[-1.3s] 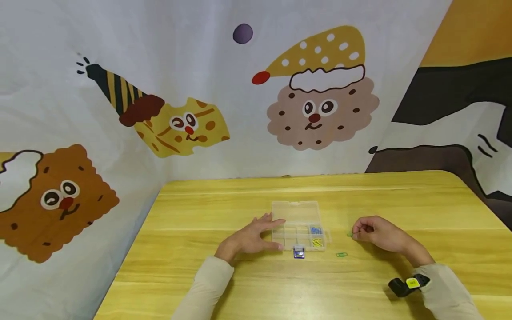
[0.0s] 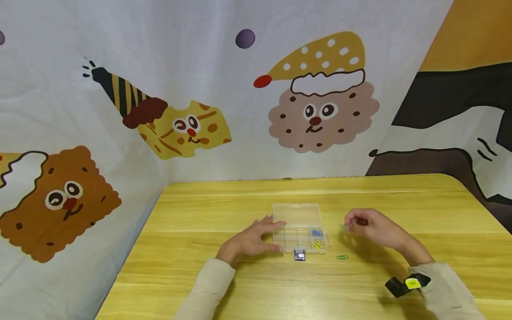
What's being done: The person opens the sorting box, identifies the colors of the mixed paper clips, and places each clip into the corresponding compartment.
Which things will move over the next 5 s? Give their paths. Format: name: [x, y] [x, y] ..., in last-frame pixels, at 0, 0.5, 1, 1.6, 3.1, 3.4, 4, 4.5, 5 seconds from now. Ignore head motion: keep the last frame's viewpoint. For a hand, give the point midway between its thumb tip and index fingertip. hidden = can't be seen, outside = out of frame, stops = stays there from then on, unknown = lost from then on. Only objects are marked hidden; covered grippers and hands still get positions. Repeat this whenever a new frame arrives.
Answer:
green paper clip: [342, 227] [332, 223] [320, 222] [307, 224] [306, 234] stops
right hand: [349, 228] [339, 225] [324, 224] [310, 225] [322, 227] [334, 231] [343, 249] [345, 258] [345, 258]

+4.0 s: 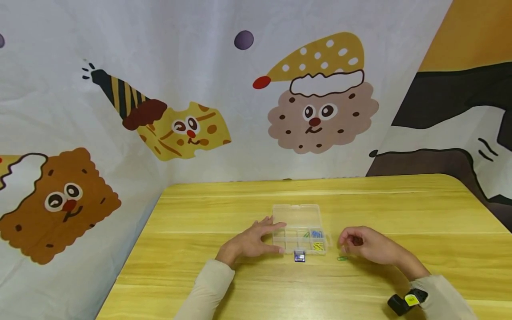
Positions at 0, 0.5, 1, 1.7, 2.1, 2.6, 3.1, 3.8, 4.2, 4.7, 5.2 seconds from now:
green paper clip: [342, 258] [342, 258] [341, 258] [341, 259] [342, 259] [342, 259] [343, 255] [339, 237] [330, 230] [319, 226] hidden
right hand: [344, 250] [345, 260] [345, 260] [346, 260] [346, 260] [346, 260] [347, 257] [343, 238] [335, 232] [323, 229] unknown

